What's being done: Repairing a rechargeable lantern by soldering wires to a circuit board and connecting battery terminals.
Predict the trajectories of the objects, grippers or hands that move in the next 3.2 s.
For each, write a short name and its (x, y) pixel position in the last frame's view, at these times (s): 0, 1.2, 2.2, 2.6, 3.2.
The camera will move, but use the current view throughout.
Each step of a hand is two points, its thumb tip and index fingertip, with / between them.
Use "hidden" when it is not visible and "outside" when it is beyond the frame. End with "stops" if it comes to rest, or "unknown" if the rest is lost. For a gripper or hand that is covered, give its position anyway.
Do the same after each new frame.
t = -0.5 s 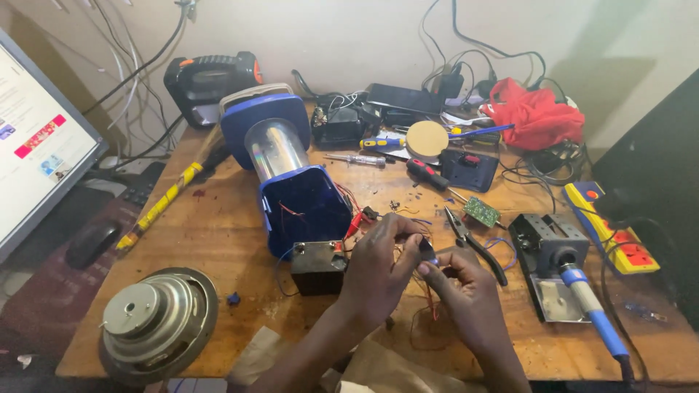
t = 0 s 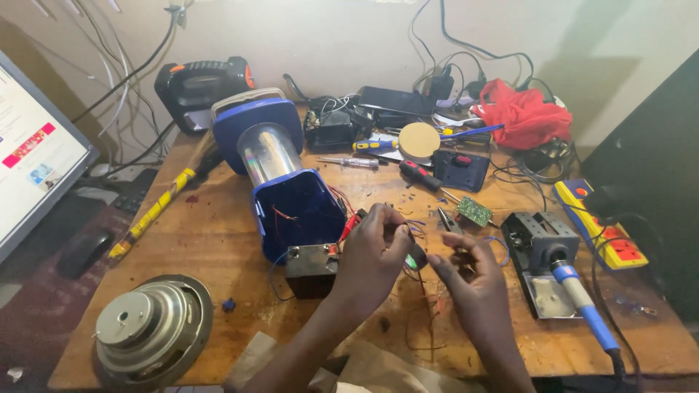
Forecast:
blue and grey soldering iron: (580, 299) (632, 318) (517, 304) stops
small round green circuit board with wires: (415, 258) (429, 256) (432, 245) stops
left hand: (403, 231)/(399, 231) (430, 223)/(426, 226) (431, 214)/(428, 223) stops
right hand: (435, 259)/(443, 240) (649, 321)/(647, 319) (516, 304)/(523, 298) (514, 303)/(519, 295) (512, 301)/(518, 294)

